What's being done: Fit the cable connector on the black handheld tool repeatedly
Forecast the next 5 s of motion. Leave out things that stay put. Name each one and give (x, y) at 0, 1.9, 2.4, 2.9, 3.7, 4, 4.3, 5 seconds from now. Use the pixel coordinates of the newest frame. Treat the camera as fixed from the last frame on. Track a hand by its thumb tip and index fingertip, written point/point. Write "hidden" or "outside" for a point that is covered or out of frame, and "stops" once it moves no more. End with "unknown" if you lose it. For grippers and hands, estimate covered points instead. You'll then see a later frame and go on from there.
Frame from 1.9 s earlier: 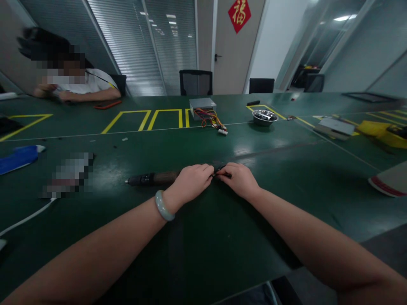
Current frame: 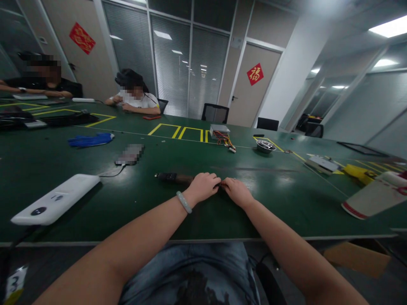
black corded handheld tool: (188, 179) hidden (308, 180) (308, 180) (309, 182) (300, 181) (258, 171) (172, 171)
left hand: (218, 187)/(217, 185) (220, 190)/(219, 177) (215, 193)/(220, 179) (215, 196)/(220, 180) (219, 190)/(220, 178) (219, 190)/(220, 178) (221, 187)/(223, 172) (215, 174)/(219, 164)

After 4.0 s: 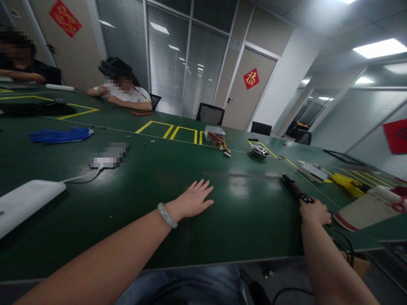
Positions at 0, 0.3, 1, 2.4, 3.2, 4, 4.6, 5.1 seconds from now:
black corded handheld tool: (298, 192) (257, 182) (158, 194) (185, 197) (181, 195) (179, 194) stops
left hand: (213, 202)/(215, 188) (216, 200)/(219, 182) (210, 185)/(216, 174) (213, 197)/(212, 194) (212, 197)/(213, 195) (212, 197)/(212, 195) (211, 197)/(211, 195) (214, 198)/(217, 189)
right hand: (301, 199)/(311, 199) (265, 191)/(268, 183) (200, 202)/(199, 186) (220, 199)/(220, 198) (219, 199)/(218, 198) (217, 196)/(217, 196) (218, 195)/(217, 194) (216, 194)/(215, 191)

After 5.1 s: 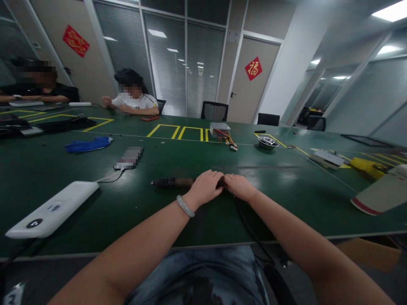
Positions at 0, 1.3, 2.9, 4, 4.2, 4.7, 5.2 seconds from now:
black corded handheld tool: (186, 183) (299, 179) (299, 179) (272, 168) (232, 167) (179, 175) (185, 178)
right hand: (224, 185)/(222, 182) (237, 178)/(232, 166) (201, 190)/(194, 183) (275, 175)/(281, 173) (239, 173)/(240, 167) (204, 180)/(202, 172) (231, 194)/(233, 194)

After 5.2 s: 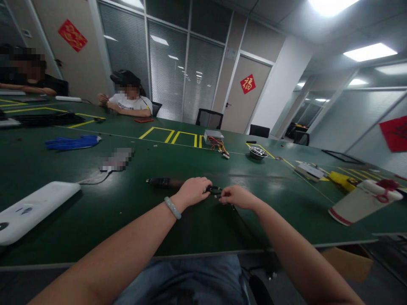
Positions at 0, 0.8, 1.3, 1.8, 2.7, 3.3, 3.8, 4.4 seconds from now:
right hand: (221, 201)/(223, 202) (213, 189)/(213, 189) stops

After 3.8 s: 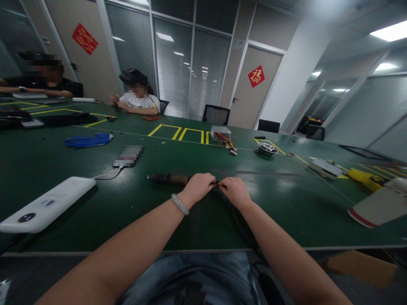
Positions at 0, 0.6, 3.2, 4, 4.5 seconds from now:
black corded handheld tool: (181, 180) (182, 180) (297, 187) (290, 182) (242, 173)

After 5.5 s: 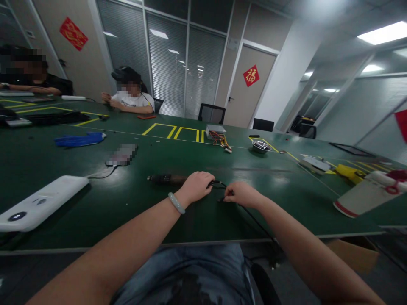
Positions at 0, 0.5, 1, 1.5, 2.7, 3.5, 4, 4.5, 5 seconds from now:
black corded handheld tool: (179, 180) (182, 179) (183, 180) (183, 179) (183, 180) (301, 186) (295, 184) stops
right hand: (226, 200)/(227, 199) (219, 180)/(220, 181) (221, 185)/(221, 185) (222, 184)/(222, 184) (220, 183)/(218, 181) (325, 206)/(329, 202) (266, 179)/(267, 173) (192, 186)/(186, 181) (196, 186)/(190, 181)

